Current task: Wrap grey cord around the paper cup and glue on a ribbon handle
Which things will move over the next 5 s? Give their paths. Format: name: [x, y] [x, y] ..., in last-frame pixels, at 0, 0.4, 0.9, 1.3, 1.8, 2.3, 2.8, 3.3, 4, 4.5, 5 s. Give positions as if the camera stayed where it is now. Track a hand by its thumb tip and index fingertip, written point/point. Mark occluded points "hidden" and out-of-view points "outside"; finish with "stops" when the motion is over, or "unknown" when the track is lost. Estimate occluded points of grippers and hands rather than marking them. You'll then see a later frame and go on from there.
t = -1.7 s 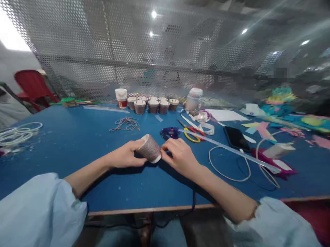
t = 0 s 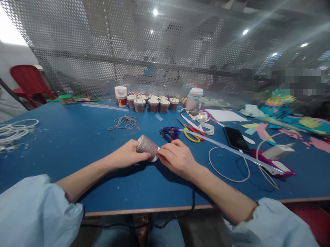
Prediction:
cord-wrapped paper cup: [147, 148] [148, 149] [149, 151] [143, 140] [144, 139] [141, 136] stops
blue hot glue gun: [170, 132] [170, 132] [170, 132] [170, 132] [171, 134] [172, 142] [170, 145] stops
left hand: [152, 156]/[154, 157] [151, 159]/[150, 163] [148, 162]/[150, 163] [146, 146]/[148, 144] [148, 146]/[149, 143] [144, 141]/[147, 138] [144, 144]/[149, 139] stops
right hand: [160, 153]/[159, 155] [160, 154]/[160, 158] [162, 148]/[162, 152] [171, 150]/[178, 155] [170, 139]/[171, 137] [168, 147]/[174, 150] [166, 150]/[175, 153] stops

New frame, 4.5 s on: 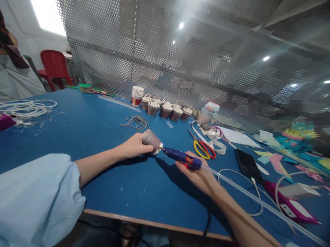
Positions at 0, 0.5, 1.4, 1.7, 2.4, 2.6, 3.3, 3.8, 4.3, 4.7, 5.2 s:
blue hot glue gun: [183, 158] [184, 159] [186, 158] [184, 159] [186, 158] [184, 159] [185, 157] [183, 157] [189, 145] stops
left hand: [154, 149]/[159, 146] [153, 148]/[158, 146] [153, 148]/[158, 144] [153, 148]/[159, 144] [153, 149]/[159, 145] [153, 149]/[160, 146] [153, 149]/[159, 146] [153, 150]/[160, 146] [152, 148]/[156, 145] [153, 146]/[156, 144] [150, 143]/[151, 144]
right hand: [177, 162]/[183, 166] [177, 162]/[183, 166] [179, 161]/[185, 166] [178, 163]/[182, 166] [179, 161]/[184, 164] [178, 162]/[182, 165] [178, 161]/[183, 164] [177, 162]/[183, 165] [185, 147]/[183, 158] [186, 144]/[184, 147] [190, 146]/[188, 148]

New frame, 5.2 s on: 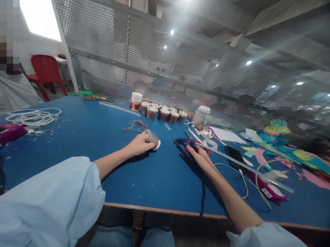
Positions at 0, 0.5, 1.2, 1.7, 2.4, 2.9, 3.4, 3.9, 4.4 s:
cord-wrapped paper cup: [152, 139] [152, 139] [154, 140] [154, 140] [150, 135] [140, 132] [141, 133] [137, 133] [137, 133]
bundle of grey cords: [137, 126] [137, 126] [137, 126] [137, 126] [137, 126] [137, 126] [139, 124] [139, 121] [136, 119]
left hand: [153, 145]/[154, 146] [155, 146]/[154, 147] [158, 148]/[155, 149] [156, 148]/[154, 148] [150, 142]/[150, 142] [138, 141]/[141, 140] [143, 141]/[142, 140] [128, 115]/[129, 117] [136, 108]/[135, 103]
right hand: [187, 146]/[186, 147] [207, 178]/[205, 175] [213, 177]/[209, 175] [215, 176]/[211, 176] [225, 173]/[216, 179] [147, 117]/[146, 117] [143, 117]/[144, 116] [141, 100]/[142, 102] [126, 89]/[126, 91]

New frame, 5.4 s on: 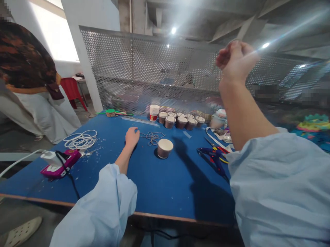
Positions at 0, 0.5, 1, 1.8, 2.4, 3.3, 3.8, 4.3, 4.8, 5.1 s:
cord-wrapped paper cup: [164, 148] [164, 148] [164, 148] [164, 148] [167, 147] [165, 146] [159, 144] [162, 143] [158, 136] [159, 140]
single length of grey cord: [196, 97] [197, 125] [198, 183] [191, 179] [191, 179] [190, 180] [197, 167] [194, 164] [192, 164] [189, 166]
bundle of grey cords: [152, 137] [141, 135] [136, 131] [154, 128] stops
left hand: [139, 131]/[140, 128] [149, 140]/[148, 138] [145, 128]/[143, 125] [157, 128]/[158, 125] [172, 148]/[168, 148] [165, 147]/[165, 150] [156, 145]/[158, 145] [156, 142]/[157, 143] [155, 137]/[153, 140] [157, 137]/[154, 140]

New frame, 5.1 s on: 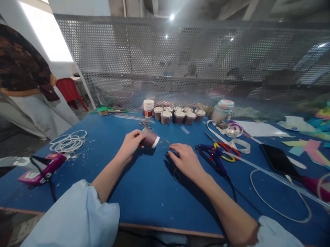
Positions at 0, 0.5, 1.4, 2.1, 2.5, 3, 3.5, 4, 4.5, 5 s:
cord-wrapped paper cup: [150, 139] [156, 145] [150, 144] [148, 141] [148, 142] [151, 144] [151, 144] [157, 144] [152, 141] [150, 141]
single length of grey cord: [175, 172] [170, 171] [170, 171] [170, 171] [170, 171] [170, 171] [170, 165] [157, 160] [152, 159] [150, 181]
left hand: [146, 135]/[144, 138] [155, 140]/[153, 141] [156, 142]/[154, 139] [153, 141]/[152, 138] [154, 142]/[152, 139] [157, 145]/[155, 141] [154, 143]/[149, 138] [158, 146]/[158, 145] [152, 140]/[149, 143] [150, 138]/[148, 141]
right hand: [170, 152]/[167, 150] [164, 156]/[165, 144] [172, 145]/[170, 138] [169, 156]/[166, 155] [202, 177]/[198, 180] [195, 161]/[194, 163] [177, 147]/[177, 148] [160, 149]/[161, 152] [157, 166]/[155, 168] [182, 220]/[175, 203]

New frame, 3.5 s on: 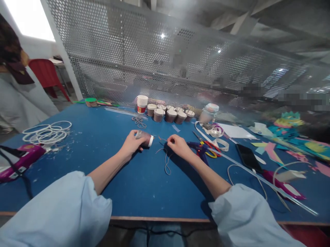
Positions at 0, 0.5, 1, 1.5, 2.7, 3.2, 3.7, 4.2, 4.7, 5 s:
cord-wrapped paper cup: [144, 139] [151, 139] [146, 136] [144, 135] [150, 135] [153, 137] [159, 140] [162, 142] [153, 141] [153, 142]
blue hot glue gun: [200, 148] [200, 148] [200, 148] [200, 148] hidden [175, 140] stops
single length of grey cord: [167, 157] [157, 151] [150, 151] [146, 172] [148, 173] [147, 173] [150, 176] [150, 178] [149, 175] [148, 175]
left hand: [148, 138]/[142, 133] [152, 141]/[152, 140] [147, 134]/[144, 137] [145, 132]/[142, 136] [151, 139]/[149, 141] [155, 141]/[153, 143] [161, 150]/[161, 152] [162, 155]/[165, 153] [155, 143]/[149, 132] [156, 143]/[150, 133]
right hand: [169, 143]/[169, 144] [154, 143]/[155, 147] [149, 160]/[148, 162] [173, 208]/[166, 193] unknown

